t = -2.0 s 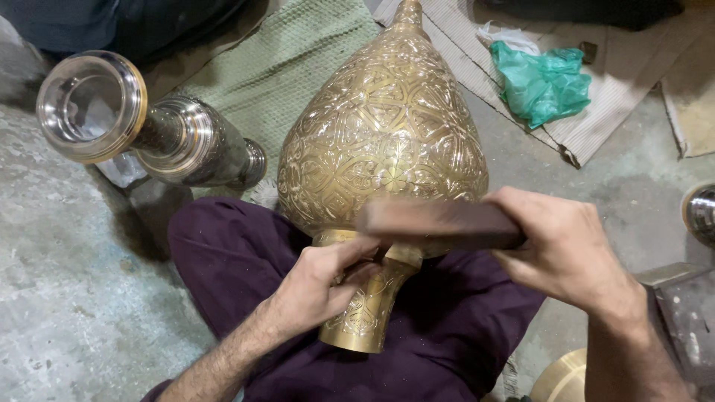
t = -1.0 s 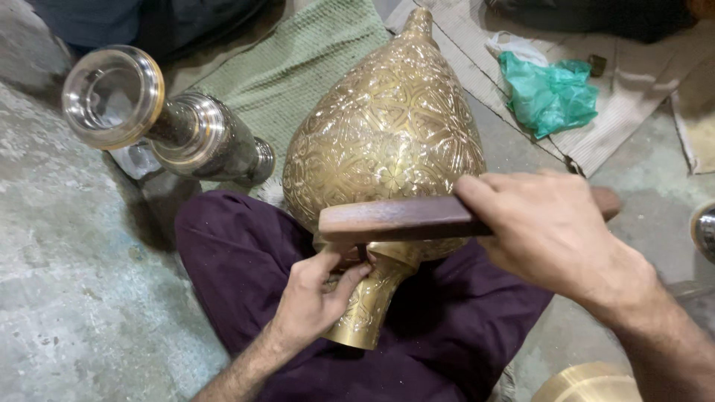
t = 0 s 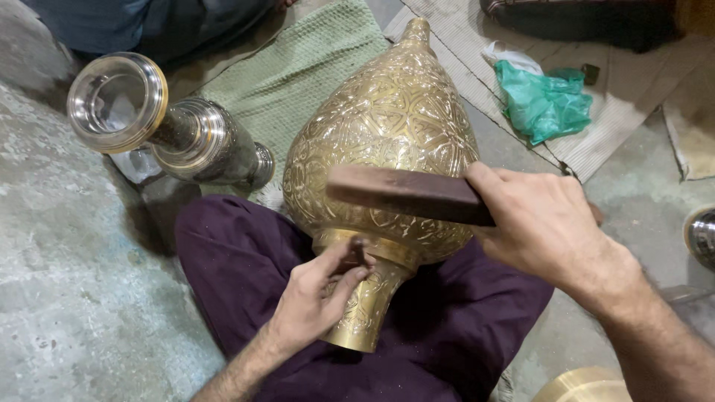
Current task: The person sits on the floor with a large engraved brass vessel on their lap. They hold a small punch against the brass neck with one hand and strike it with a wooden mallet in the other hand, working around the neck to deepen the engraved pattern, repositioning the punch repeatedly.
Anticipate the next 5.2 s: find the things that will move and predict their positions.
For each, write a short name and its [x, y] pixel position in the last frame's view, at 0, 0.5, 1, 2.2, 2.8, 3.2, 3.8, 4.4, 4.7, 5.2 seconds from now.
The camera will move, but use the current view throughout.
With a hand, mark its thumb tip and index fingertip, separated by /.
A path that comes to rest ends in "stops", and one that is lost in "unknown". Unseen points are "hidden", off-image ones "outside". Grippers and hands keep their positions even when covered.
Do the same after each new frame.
wooden mallet: [458, 200] [449, 215] [440, 198] [445, 218] [453, 225] [467, 213] [468, 233] [477, 250] [490, 275] [508, 306]
small metal punch: [357, 250] [366, 249] [356, 249] [351, 271] [354, 269] [388, 258] [385, 263] [416, 264] [435, 269] [437, 292]
left hand: [362, 273]/[358, 243] [364, 271]/[366, 241] [361, 274]/[357, 241] [368, 281]/[354, 257] [369, 281]/[365, 263] [386, 281]/[387, 254] [385, 279]/[388, 254] [404, 279]/[418, 255] [408, 284]/[432, 267] [403, 302]/[436, 289]
right hand: [488, 219]/[479, 189] [468, 233]/[466, 205] [473, 223]/[461, 202] [482, 231]/[474, 200] [477, 235]/[469, 204] [480, 238]/[479, 210] [487, 254]/[480, 212] [476, 268]/[486, 239] [461, 284]/[476, 274] [455, 308]/[473, 303]

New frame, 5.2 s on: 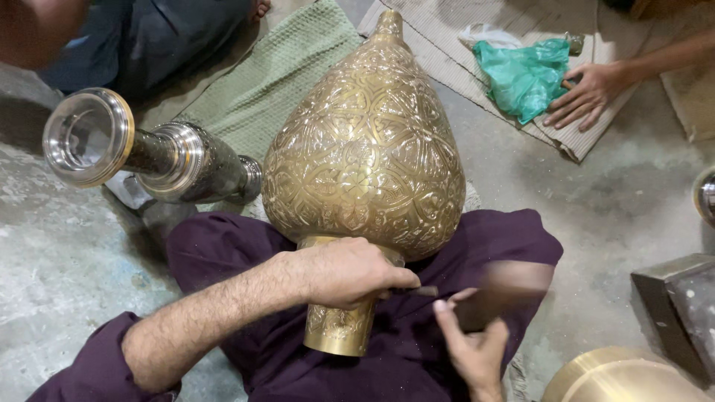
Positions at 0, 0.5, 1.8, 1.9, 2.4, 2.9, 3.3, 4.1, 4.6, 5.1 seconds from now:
wooden mallet: [497, 297] [455, 306] [461, 279] [510, 257] [480, 238] [489, 246] [457, 222] [428, 208] [412, 225] [434, 230]
small metal punch: [416, 290] [416, 309] [394, 272] [394, 265] [392, 272] [395, 265] [363, 258] [331, 264] [326, 281] [329, 282]
left hand: [382, 303]/[415, 287] [380, 305]/[415, 297] [371, 290]/[401, 264] [372, 285]/[393, 257] [367, 290]/[391, 264] [374, 284]/[393, 259] [359, 279]/[363, 249] [341, 284]/[333, 254] [340, 288]/[327, 269] [339, 287]/[327, 267]
right hand: [443, 303]/[461, 296] [425, 315]/[445, 304] [455, 291]/[468, 276] [459, 279]/[474, 270] [440, 268]/[457, 254] [451, 273]/[465, 251] [464, 251]/[463, 219] [448, 228]/[441, 190] [437, 217]/[436, 210] [462, 226]/[439, 210]

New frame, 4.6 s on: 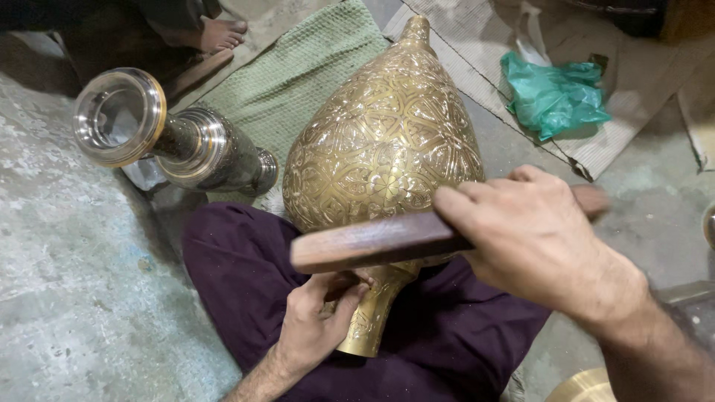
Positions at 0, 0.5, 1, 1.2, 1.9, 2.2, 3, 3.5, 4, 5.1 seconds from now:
wooden mallet: [441, 231] [467, 238] [508, 252] [496, 269] [468, 276] [508, 256] [435, 216] [410, 204] [412, 211] [424, 224]
small metal punch: [346, 280] [348, 282] [351, 253] [369, 252] [378, 261] [379, 257] [343, 258] [335, 263] [342, 261] [364, 260]
left hand: [359, 288]/[348, 269] [357, 288]/[348, 266] [352, 278]/[358, 242] [361, 278]/[375, 244] [373, 282]/[394, 256] [365, 278]/[387, 249] [348, 278]/[345, 245] [346, 281]/[339, 254] [352, 286]/[348, 261] [365, 282]/[364, 254]
right hand: [467, 226]/[467, 218] [495, 237]/[475, 219] [473, 286]/[486, 268] [468, 298]/[483, 282] [473, 290]/[485, 264] [470, 283]/[481, 262] [453, 231]/[444, 194] [434, 213]/[413, 184] [432, 226]/[425, 192] [457, 239]/[449, 208]

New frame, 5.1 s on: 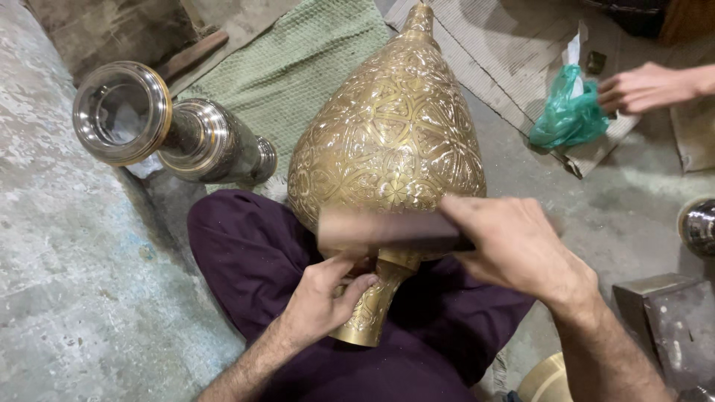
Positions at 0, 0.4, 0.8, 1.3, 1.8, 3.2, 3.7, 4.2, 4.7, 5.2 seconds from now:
wooden mallet: [430, 231] [456, 243] [483, 272] [486, 296] [510, 292] [478, 247] [490, 259] [468, 269] [460, 230] [426, 222]
small metal punch: [371, 260] [394, 258] [421, 271] [425, 287] [419, 280] [393, 257] [408, 266] [398, 269] [373, 254] [343, 266]
left hand: [371, 281]/[370, 255] [386, 280]/[394, 251] [400, 289]/[417, 272] [391, 296]/[423, 282] [395, 295]/[420, 276] [379, 277]/[396, 251] [390, 285]/[414, 261] [386, 284]/[408, 262] [369, 278]/[376, 245] [356, 278]/[349, 256]
right hand: [460, 245]/[455, 217] [460, 260]/[470, 235] [466, 292]/[478, 279] [463, 306]/[478, 295] [467, 305]/[478, 295] [468, 266]/[476, 239] [469, 277]/[479, 267] [482, 287]/[485, 264] [471, 260]/[471, 225] [445, 229]/[430, 203]

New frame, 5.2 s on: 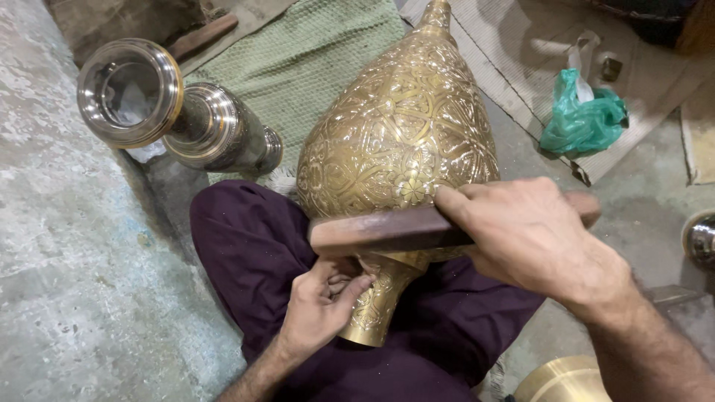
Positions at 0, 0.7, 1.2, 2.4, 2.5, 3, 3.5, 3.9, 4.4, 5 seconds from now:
wooden mallet: [445, 226] [472, 215] [473, 225] [454, 229] [460, 227] [477, 250] [493, 290] [497, 287] [506, 259] [495, 249]
small metal punch: [353, 266] [378, 251] [381, 255] [374, 257] [377, 256] [413, 264] [432, 282] [429, 279] [326, 213] hidden
left hand: [366, 279]/[359, 256] [376, 272]/[380, 239] [378, 276]/[378, 246] [378, 279]/[375, 249] [379, 277]/[378, 246] [397, 283]/[415, 259] [407, 295]/[431, 279] [405, 295]/[427, 278] [332, 232]/[331, 202] [273, 341]/[267, 326]
right hand: [464, 233]/[450, 206] [491, 236]/[495, 206] [479, 239]/[485, 211] [474, 238]/[479, 222] [477, 238]/[481, 221] [480, 271]/[491, 246] [473, 299]/[486, 284] [472, 294]/[487, 279] [481, 264]/[490, 260] [468, 252]/[476, 251]

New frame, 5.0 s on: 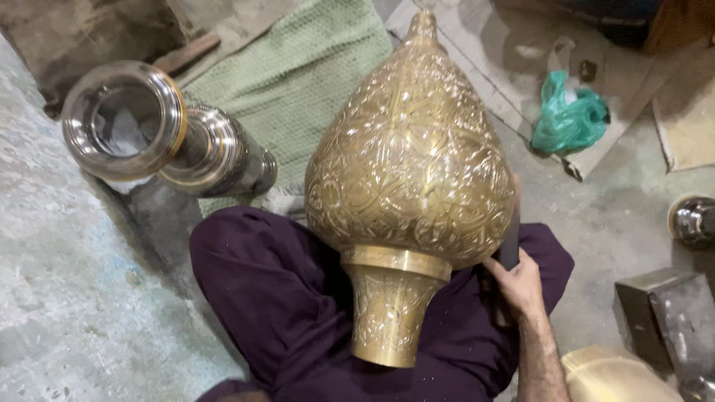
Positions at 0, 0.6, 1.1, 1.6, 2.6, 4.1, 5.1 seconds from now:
wooden mallet: [509, 251] [504, 256] [501, 257] [502, 255] [535, 297] [520, 258] hidden
small metal punch: hidden hidden hidden [404, 282] [451, 290] [320, 190] [293, 149]
left hand: [324, 381]/[321, 366] [309, 393]/[305, 384] [344, 372]/[344, 357] [403, 303]/[408, 271] [425, 305]/[454, 285] [332, 210]/[330, 183] [296, 150]/[301, 147]
right hand: [484, 257]/[490, 255] [480, 261]/[488, 258] [478, 262]/[488, 256] [478, 261]/[486, 257] [508, 305]/[523, 289] [495, 264]/[503, 260] [489, 246]/[490, 238]

